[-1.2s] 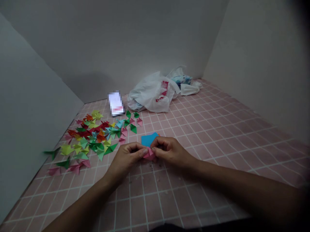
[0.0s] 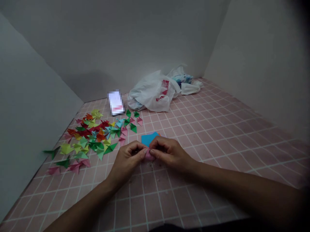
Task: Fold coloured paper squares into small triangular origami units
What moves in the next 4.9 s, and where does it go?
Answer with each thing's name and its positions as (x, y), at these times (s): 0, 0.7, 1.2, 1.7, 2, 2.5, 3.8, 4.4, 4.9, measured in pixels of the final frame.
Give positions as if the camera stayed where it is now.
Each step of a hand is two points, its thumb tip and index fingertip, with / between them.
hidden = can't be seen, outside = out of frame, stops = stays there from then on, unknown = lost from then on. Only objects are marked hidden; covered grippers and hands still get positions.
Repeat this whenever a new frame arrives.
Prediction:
folded pink origami paper: (149, 154) (150, 154) (151, 152) (152, 153) (152, 153) (151, 152) (152, 157) (151, 150) (153, 142)
left hand: (149, 150)/(150, 154) (148, 148)/(151, 156) (149, 148)/(149, 151) (149, 149)/(149, 151) (148, 148)/(149, 151) (147, 148)/(149, 150) (152, 151)/(151, 153) (154, 151)/(150, 155) (147, 143)/(148, 152)
right hand: (150, 151)/(152, 155) (151, 150)/(153, 154) (152, 145)/(153, 151) (150, 147)/(153, 148) (149, 146)/(154, 148) (150, 146)/(153, 147) (152, 148)/(155, 152) (152, 142)/(157, 147) (153, 139)/(159, 145)

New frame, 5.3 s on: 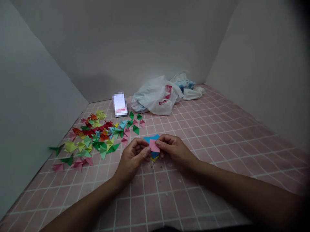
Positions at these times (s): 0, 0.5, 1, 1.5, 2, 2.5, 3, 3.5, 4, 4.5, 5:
folded pink origami paper: (154, 146) (151, 148) (151, 149) (153, 153) (150, 145) (150, 145) (149, 147) (149, 148) (149, 148) (149, 148) (152, 149)
left hand: (153, 148)/(148, 147) (151, 149)/(149, 149) (149, 149)/(148, 149) (151, 150)/(149, 152) (149, 146)/(145, 148) (150, 150)/(146, 152) (151, 149)/(150, 151) (151, 150)/(150, 153) (151, 149)/(151, 151) (152, 148)/(148, 145) (150, 148)/(145, 148)
right hand: (154, 142)/(159, 148) (154, 148)/(154, 153) (154, 148)/(154, 154) (154, 150)/(155, 156) (153, 149)/(154, 149) (153, 148)/(154, 150) (151, 151)/(154, 147) (151, 149)/(154, 150) (152, 149)/(156, 152) (152, 148)/(155, 148) (155, 145)/(154, 151)

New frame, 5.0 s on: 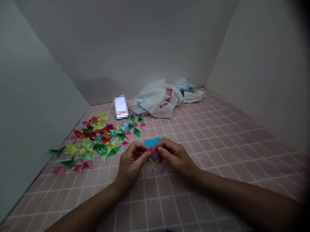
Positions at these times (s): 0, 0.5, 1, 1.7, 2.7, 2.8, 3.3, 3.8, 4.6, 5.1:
left hand: (151, 151)/(146, 152) (151, 153)/(151, 154) (151, 154)/(152, 156) (154, 157)/(154, 162) (157, 158)/(151, 164) (158, 158)/(151, 163) (159, 157)/(152, 163) (160, 157)/(152, 164) (160, 157)/(157, 164) (143, 145)/(145, 159)
right hand: (156, 149)/(155, 154) (155, 153)/(152, 155) (155, 152)/(154, 155) (153, 155)/(157, 157) (154, 150)/(161, 156) (154, 152)/(159, 157) (156, 149)/(162, 156) (156, 149)/(161, 157) (155, 149)/(161, 156) (155, 146)/(161, 153)

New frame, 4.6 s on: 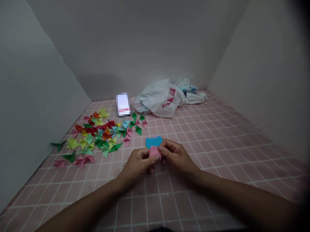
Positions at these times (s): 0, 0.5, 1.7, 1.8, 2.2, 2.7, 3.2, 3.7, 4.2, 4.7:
left hand: (162, 155)/(159, 162) (146, 143)/(147, 156) (156, 149)/(153, 155) (155, 149)/(153, 155) (154, 148)/(151, 152) (152, 147)/(150, 149) (152, 148)/(148, 149) (149, 145)/(148, 147) (151, 147)/(150, 147) (153, 149)/(153, 148)
right hand: (157, 147)/(163, 155) (157, 144)/(163, 151) (154, 151)/(160, 159) (155, 150)/(160, 159) (154, 149)/(158, 153) (157, 148)/(161, 148) stops

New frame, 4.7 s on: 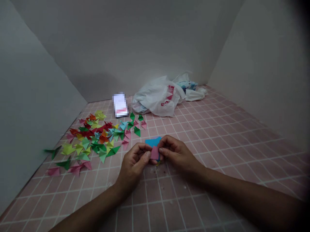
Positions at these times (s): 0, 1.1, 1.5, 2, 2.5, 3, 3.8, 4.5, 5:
left hand: (152, 152)/(153, 151) (157, 157)/(153, 151) (154, 155)/(153, 152) (153, 155)/(151, 145) (152, 154)/(154, 152) (153, 154)/(152, 154) (151, 155)/(152, 156) (146, 151)/(146, 152) (147, 151)/(146, 152)
right hand: (157, 150)/(160, 150) (156, 152)/(160, 151) (157, 151)/(160, 151) (156, 152)/(159, 150) (157, 155)/(158, 150) (157, 152)/(161, 150) (154, 155)/(156, 151) (156, 155)/(149, 147) (154, 155)/(154, 149)

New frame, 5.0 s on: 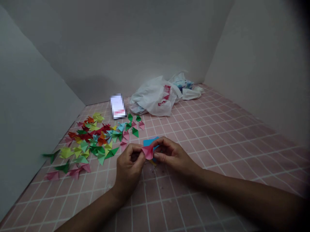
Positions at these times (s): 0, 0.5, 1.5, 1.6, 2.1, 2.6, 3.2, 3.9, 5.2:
folded pink origami paper: (148, 151) (147, 150) (146, 152) (147, 152) (147, 154) (150, 154) (151, 154) (151, 157) (152, 157)
left hand: (144, 151)/(144, 153) (144, 150)/(143, 152) (146, 150)/(143, 152) (146, 151)/(142, 152) (147, 152)/(142, 154) (149, 154)/(148, 155) (149, 154)/(149, 154) (150, 155)/(150, 150) (147, 155)/(150, 154)
right hand: (152, 156)/(151, 149) (153, 153)/(150, 147) (151, 158)/(153, 152) (151, 157)/(153, 152) (152, 158)/(152, 155) (154, 153)/(150, 152) (155, 152)/(154, 156) stops

